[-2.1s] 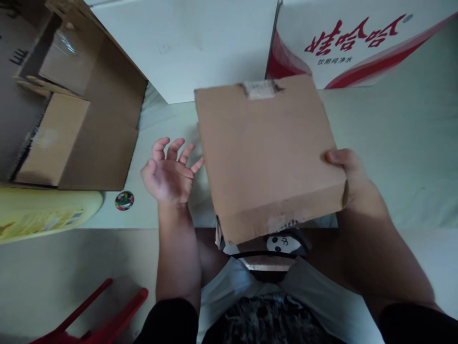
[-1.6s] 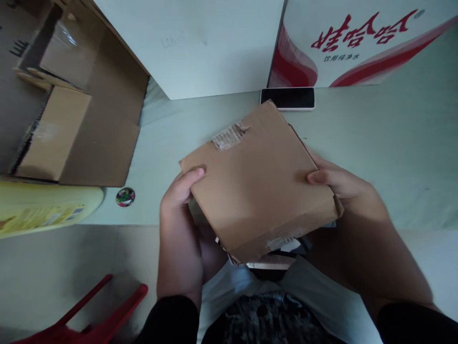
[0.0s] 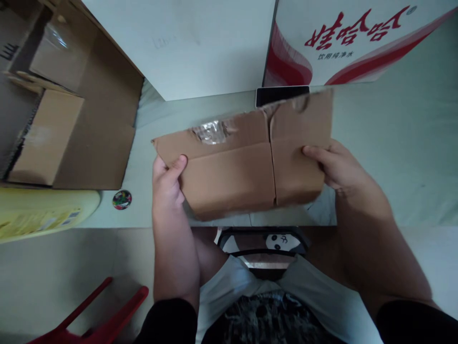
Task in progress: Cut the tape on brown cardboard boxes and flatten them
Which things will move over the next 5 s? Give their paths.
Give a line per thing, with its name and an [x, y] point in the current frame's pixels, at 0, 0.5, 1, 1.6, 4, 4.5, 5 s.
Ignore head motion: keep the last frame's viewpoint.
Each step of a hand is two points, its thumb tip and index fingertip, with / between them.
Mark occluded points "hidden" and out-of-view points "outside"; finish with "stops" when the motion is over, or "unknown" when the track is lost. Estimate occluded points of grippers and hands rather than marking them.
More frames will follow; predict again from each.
wide brown cardboard box: [247, 161] [254, 197] [249, 196] [249, 192] hidden [426, 61] [426, 61]
left hand: [188, 156]/[178, 151] [216, 170]/[210, 162] [214, 167]/[208, 160] [206, 164]/[201, 157] [173, 136]/[193, 152] [175, 135]/[195, 150] [101, 163]/[126, 172]
right hand: [298, 150]/[298, 147] [286, 164]/[282, 160] [289, 169]/[288, 168] [297, 152]/[299, 134] unknown

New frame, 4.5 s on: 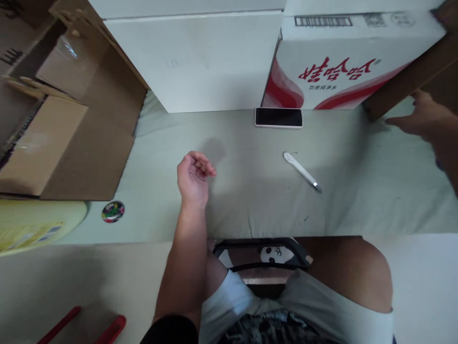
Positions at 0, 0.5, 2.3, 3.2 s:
small brown cardboard box with a torn strip: hidden hidden [291, 193] [266, 193]
left hand: [185, 148]/[202, 162] [104, 172]/[132, 183] [285, 165]/[271, 134] [258, 172]/[230, 138]

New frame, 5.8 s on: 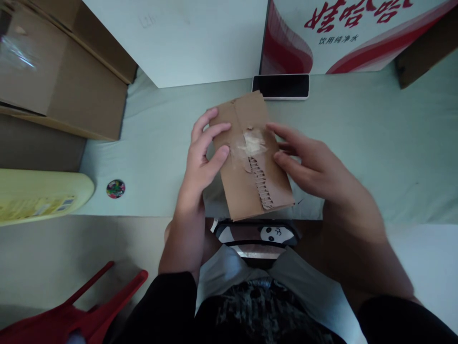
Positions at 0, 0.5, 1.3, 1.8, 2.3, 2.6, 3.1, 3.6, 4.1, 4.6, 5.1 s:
small brown cardboard box with a torn strip: [252, 156] [251, 156] [249, 155] [249, 155] [250, 155] [250, 155] [251, 156] [254, 159] [255, 160] [258, 162] [259, 163]
white utility knife: hidden [289, 143] [327, 143] [339, 128] [316, 153] [307, 158] [299, 161] [304, 165] [315, 172] [322, 177] [324, 176]
left hand: [224, 157]/[225, 129] [224, 155]/[226, 129] [222, 153]/[225, 129] [224, 152]/[226, 129] [224, 153]/[227, 129] [225, 153]/[228, 130] [227, 151]/[228, 130] [228, 153]/[233, 131] [230, 156]/[234, 132] [235, 156]/[236, 133] [235, 156]/[236, 133]
right hand: [277, 150]/[263, 124] [291, 145]/[283, 139] [315, 134]/[311, 126] [338, 118]/[328, 119] [294, 150]/[292, 152] [287, 158]/[285, 158] [282, 161]/[280, 162] [287, 161]/[283, 168] [291, 165]/[288, 171] [296, 170]/[293, 176] [295, 168]/[293, 175]

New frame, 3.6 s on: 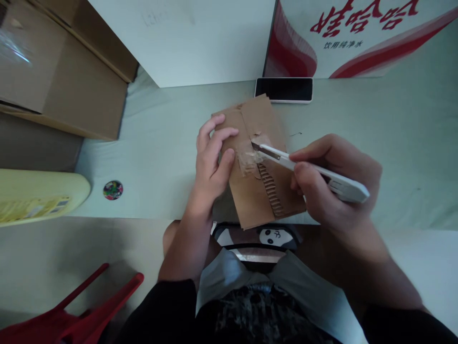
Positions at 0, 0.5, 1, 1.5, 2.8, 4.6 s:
small brown cardboard box with a torn strip: [259, 162] [260, 163] [263, 166] [265, 166] [266, 171] [266, 170]
white utility knife: [311, 170] [323, 177] [330, 181] [331, 181] [338, 189] [446, 107]
right hand: [295, 166]/[292, 173] [300, 170]/[297, 176] [305, 176]/[303, 182] [304, 174]/[302, 181] [317, 181]/[314, 193] [408, 112]/[390, 115]

